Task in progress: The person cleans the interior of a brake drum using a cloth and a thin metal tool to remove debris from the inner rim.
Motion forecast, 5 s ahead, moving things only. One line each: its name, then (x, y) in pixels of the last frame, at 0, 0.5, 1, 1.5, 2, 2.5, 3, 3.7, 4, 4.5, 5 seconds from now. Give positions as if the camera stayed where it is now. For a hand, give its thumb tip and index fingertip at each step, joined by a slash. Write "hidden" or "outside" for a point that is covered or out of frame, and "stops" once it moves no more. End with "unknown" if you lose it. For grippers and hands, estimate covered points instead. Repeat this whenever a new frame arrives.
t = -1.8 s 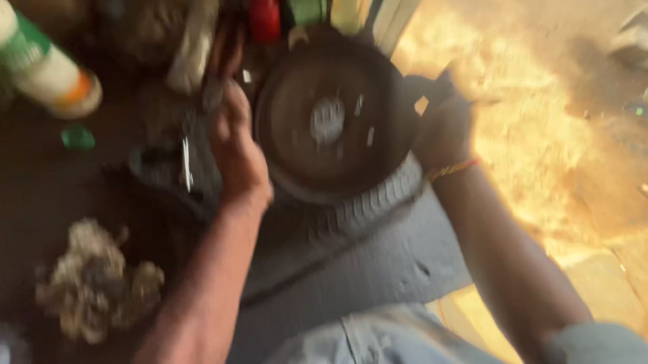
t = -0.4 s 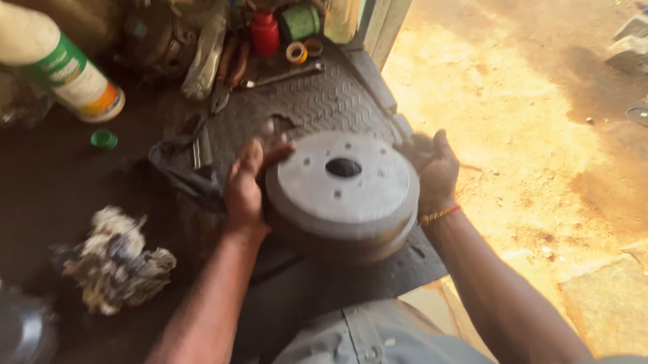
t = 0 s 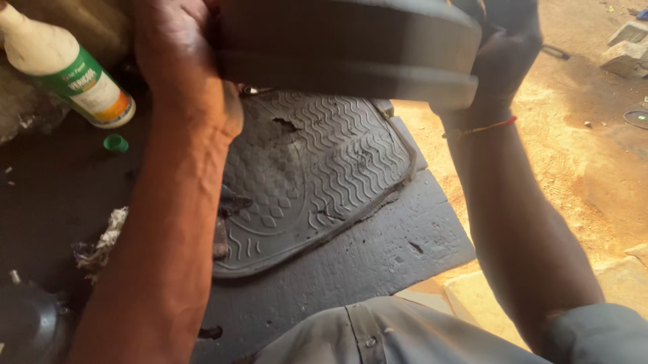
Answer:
round metal brake drum: (346, 49) (325, 171) (309, 156) (309, 156) (309, 156) (309, 156) (299, 151) (300, 155) (303, 154) (303, 153) (308, 149)
thin metal scraping tool: (526, 42) (437, 135) (416, 171) (391, 211) (408, 179) (410, 134) (412, 83) (361, 95) (364, 97) (358, 116) (367, 120)
left hand: outside (223, 90)/(241, 96) (89, 169)/(54, 133) (310, 228)/(234, 160) (283, 191)/(227, 138) (249, 143)/(225, 131) (232, 143)/(228, 148) (234, 146)/(227, 151) (239, 148)/(226, 152) (243, 147)/(225, 151) (245, 143)/(229, 148)
right hand: outside (437, 101)/(402, 100) unknown

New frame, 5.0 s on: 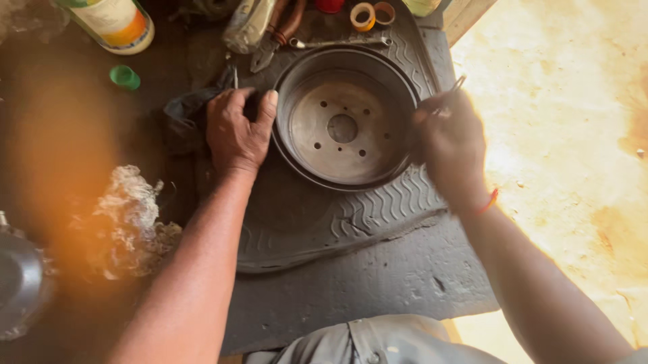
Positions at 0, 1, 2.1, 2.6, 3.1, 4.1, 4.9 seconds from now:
round metal brake drum: (345, 117) (342, 118) (333, 120) stops
thin metal scraping tool: (437, 111) (426, 110) (405, 137) (405, 138) (403, 140) (405, 141) (422, 139)
right hand: (431, 97)/(430, 100) (413, 110)/(416, 111) (403, 118)/(395, 122) (414, 111)/(404, 99) (413, 114)/(409, 117) (409, 114)/(405, 120) (424, 114)/(417, 119)

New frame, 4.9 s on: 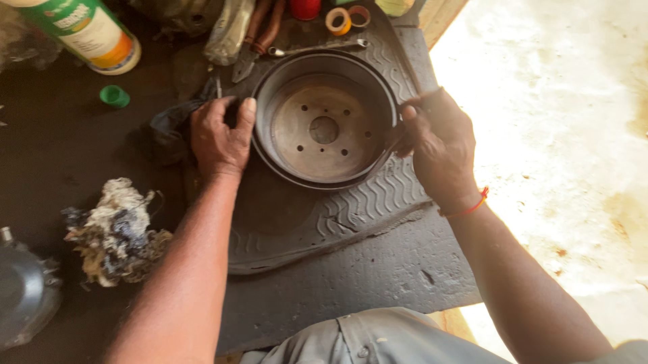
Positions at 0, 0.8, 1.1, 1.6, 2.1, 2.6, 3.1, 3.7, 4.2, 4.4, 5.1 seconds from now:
round metal brake drum: (324, 120) (326, 120) (324, 118) (325, 117) (326, 116) (331, 112) (328, 112) (324, 113) (317, 119) (310, 137) (322, 122)
thin metal scraping tool: (403, 131) (370, 148) (365, 151) (378, 143) (346, 147) (360, 151) (371, 151) (350, 155) (336, 157) (355, 175) (343, 164)
left hand: (254, 101)/(236, 100) (253, 102)/(234, 99) (250, 102)/(232, 99) (250, 101)/(232, 100) (255, 98)/(237, 98) (257, 94)/(240, 95) (256, 91)/(239, 91) (256, 92)/(244, 86) (253, 111)/(245, 114) (237, 131)/(237, 137) (238, 129)/(243, 124)
right hand: (401, 107)/(397, 112) (378, 123)/(378, 122) (374, 126)/(373, 125) (379, 124)/(378, 123) (349, 134)/(350, 129) (362, 134)/(355, 131) (368, 137)/(365, 149) (347, 150)/(351, 160) (329, 164)/(327, 158) (342, 172)/(348, 174) (335, 169)/(336, 174)

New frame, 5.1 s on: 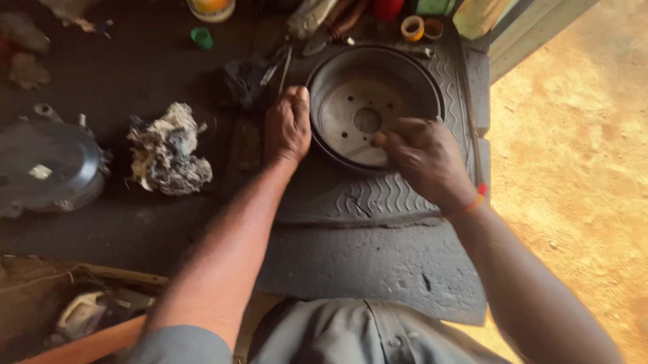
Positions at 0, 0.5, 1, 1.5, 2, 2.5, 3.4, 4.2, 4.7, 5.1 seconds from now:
round metal brake drum: (374, 109) (370, 113) (375, 109) (376, 110) (375, 107) (389, 118) (383, 112) stops
thin metal scraping tool: (385, 141) (375, 142) (365, 129) (357, 146) (358, 148) (383, 164) (349, 129) (339, 142) (337, 162) (330, 161)
left hand: (301, 90)/(304, 92) (300, 92)/(304, 95) (300, 90)/(303, 96) (304, 91)/(307, 93) (305, 89)/(309, 91) (307, 64)/(317, 64) (315, 59)/(327, 59) stops
right hand: (376, 141)/(375, 149) (367, 141)/(366, 139) (353, 127)/(363, 135) (348, 144)/(344, 138) (345, 144)/(344, 140) (370, 160)/(367, 160) (335, 124)/(338, 123) (329, 136)/(330, 128) (326, 171)/(325, 150) (321, 160)/(321, 144)

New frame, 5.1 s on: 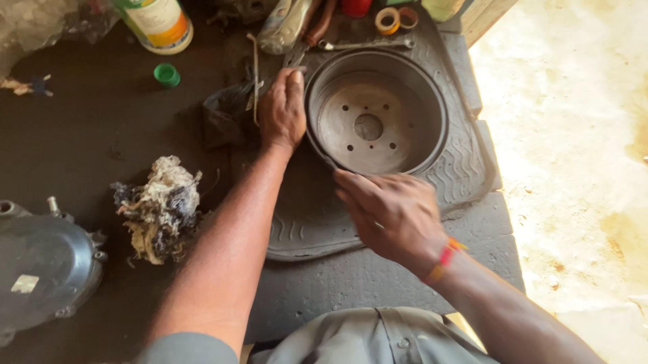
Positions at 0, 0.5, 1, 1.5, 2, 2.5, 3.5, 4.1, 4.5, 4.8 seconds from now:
thin metal scraping tool: (352, 192) (366, 196) (375, 194) (384, 198) (409, 208) (397, 190) (339, 142) (348, 144) (344, 136) (340, 122)
right hand: (342, 193)/(339, 177) (356, 200)/(351, 181) (362, 199)/(356, 181) (371, 204)/(365, 186) (397, 210)/(393, 194) (389, 196)/(382, 183) (326, 146)/(326, 140) (334, 145)/(335, 137) (330, 138)/(329, 130) (328, 122)/(331, 121)

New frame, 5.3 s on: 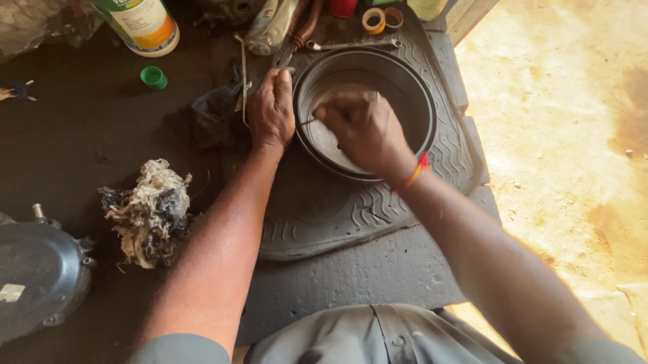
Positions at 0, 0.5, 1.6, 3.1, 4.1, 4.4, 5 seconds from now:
thin metal scraping tool: (334, 113) (335, 112) (319, 147) (399, 200) (409, 192) (390, 188) (350, 172)
left hand: (283, 70)/(290, 70) (285, 70)/(292, 69) (285, 68)/(291, 67) (263, 83)/(260, 78) (256, 98)/(240, 80) (259, 96)/(244, 75) (270, 107)/(277, 75)
right hand: (316, 116)/(324, 119) (313, 117)/(314, 116) (309, 142)/(304, 138) (419, 232)/(398, 199) (409, 199)/(397, 190) (394, 191)/(377, 188) (362, 181)/(361, 185)

